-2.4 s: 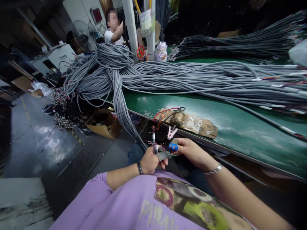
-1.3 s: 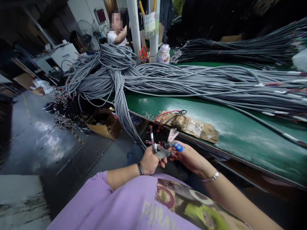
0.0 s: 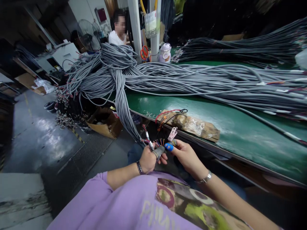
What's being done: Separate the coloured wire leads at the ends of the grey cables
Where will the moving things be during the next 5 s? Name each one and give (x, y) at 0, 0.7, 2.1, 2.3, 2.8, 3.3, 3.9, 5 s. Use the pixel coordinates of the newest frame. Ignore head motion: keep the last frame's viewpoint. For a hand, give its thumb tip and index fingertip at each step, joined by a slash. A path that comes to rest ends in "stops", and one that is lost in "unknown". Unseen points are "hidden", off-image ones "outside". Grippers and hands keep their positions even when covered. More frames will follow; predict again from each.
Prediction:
grey cable ends with coloured wire leads: (153, 148) (155, 149) (157, 144) (156, 145) (158, 144) (155, 146) stops
left hand: (165, 146)/(162, 151) (169, 150)/(164, 154) (172, 146)/(168, 151) (171, 146)/(168, 151) (173, 146)/(168, 150) (170, 146)/(168, 151) (171, 143)/(169, 150) (168, 141)/(166, 147)
right hand: (165, 145)/(169, 148) (164, 147)/(167, 149) (180, 127)/(171, 133) (179, 131)/(173, 136) (176, 127)/(171, 132) (176, 129)/(170, 135) (177, 130)/(171, 133) (177, 129)/(167, 134)

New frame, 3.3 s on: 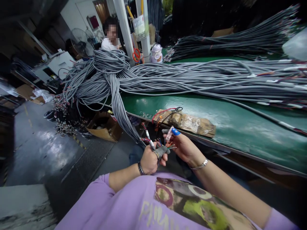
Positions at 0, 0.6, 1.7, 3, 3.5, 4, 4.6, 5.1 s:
right hand: (172, 128)/(167, 134) (173, 129)/(168, 132) (173, 128)/(164, 134) (168, 148)/(170, 151) (172, 139)/(173, 145) (174, 126)/(167, 132) (171, 129)/(167, 135) (173, 125)/(167, 133)

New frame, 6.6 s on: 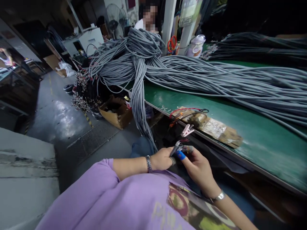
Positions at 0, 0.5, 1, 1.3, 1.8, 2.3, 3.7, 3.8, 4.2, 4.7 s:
grey cable ends with coloured wire leads: (175, 150) (150, 137) (161, 141) (162, 142) (165, 142) (160, 140) (164, 141) (163, 141) (163, 137) (168, 139)
left hand: (180, 162)/(188, 155) (163, 137)/(165, 136) (176, 142)/(175, 146) (178, 149)/(170, 151) (180, 146)/(172, 151) (174, 141)/(169, 145) (177, 144)/(172, 151) (176, 144)/(171, 150) (178, 142)/(170, 147) (183, 146)/(173, 151)
right hand: (177, 152)/(177, 151) (186, 148)/(186, 151) (174, 151)/(175, 155) (173, 147)/(176, 148) (176, 141)/(178, 146) (177, 143)/(179, 147) (176, 142)/(176, 146) (176, 142)/(176, 146) (195, 133)/(187, 139) (184, 141)/(178, 142)

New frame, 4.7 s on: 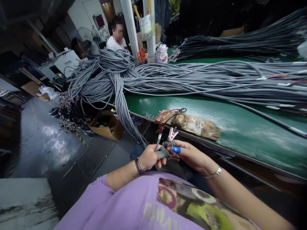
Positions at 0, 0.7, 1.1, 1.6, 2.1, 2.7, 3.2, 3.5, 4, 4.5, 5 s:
left hand: (172, 151)/(165, 158) (166, 148)/(163, 156) (169, 146)/(166, 152) (171, 145)/(168, 152) (169, 146)/(166, 152) (169, 146)/(166, 151) (167, 146)/(164, 152) (168, 145)/(164, 150) (169, 145)/(165, 150) (168, 149)/(164, 155) (167, 149)/(164, 154)
right hand: (171, 147)/(167, 147) (168, 147)/(169, 149) (176, 131)/(171, 139) (176, 127)/(170, 133) (176, 127)/(170, 133) (177, 126)/(170, 132) (174, 131)/(169, 136) (174, 129)/(171, 138) (174, 129)/(169, 133) (169, 147)/(168, 148) (165, 146)/(168, 149)

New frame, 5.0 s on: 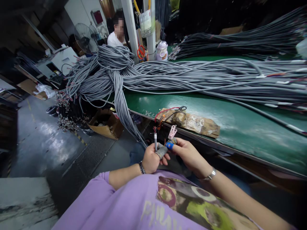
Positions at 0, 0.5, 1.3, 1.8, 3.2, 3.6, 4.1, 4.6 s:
grey cable ends with coloured wire leads: (156, 146) (154, 143) (157, 147) (154, 148) (156, 149) (157, 152) (163, 155) (160, 150)
left hand: (167, 146)/(164, 152) (165, 143)/(161, 149) (169, 147)/(165, 148) (169, 151)/(169, 149) (172, 154)/(169, 152) (174, 156)/(169, 150) (178, 162)/(173, 164) (174, 153)/(169, 158)
right hand: (165, 144)/(168, 147) (180, 137)/(176, 144) (169, 143)/(172, 147) (175, 139)/(176, 145) (181, 140)/(176, 152) (175, 151)/(179, 155) (169, 152)/(175, 156) (172, 151)/(172, 153)

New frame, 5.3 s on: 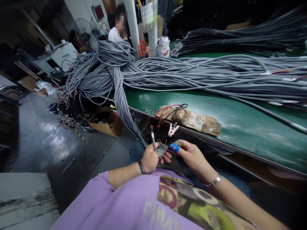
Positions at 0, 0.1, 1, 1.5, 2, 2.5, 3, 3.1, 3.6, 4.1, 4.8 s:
grey cable ends with coloured wire leads: (155, 146) (154, 145) (159, 138) (158, 140) (157, 138) (156, 141) (157, 139) (157, 139) (157, 143) (159, 144) (158, 148)
left hand: (168, 145)/(167, 151) (167, 144)/(166, 149) (174, 141)/(169, 146) (172, 143)/(168, 149) (172, 138)/(168, 144) (169, 141)/(167, 146) (170, 137)/(168, 142) (170, 137)/(168, 143) (170, 143)/(166, 149) (173, 146)/(168, 150) (171, 149)/(169, 155)
right hand: (170, 146)/(173, 149) (171, 147)/(174, 151) (176, 122)/(169, 130) (181, 121)/(170, 129) (176, 122)/(168, 128) (179, 122)/(169, 129) (176, 124)/(168, 130) (176, 125)/(168, 130) (173, 134)/(172, 141) (179, 138)/(175, 143) (166, 144)/(169, 147)

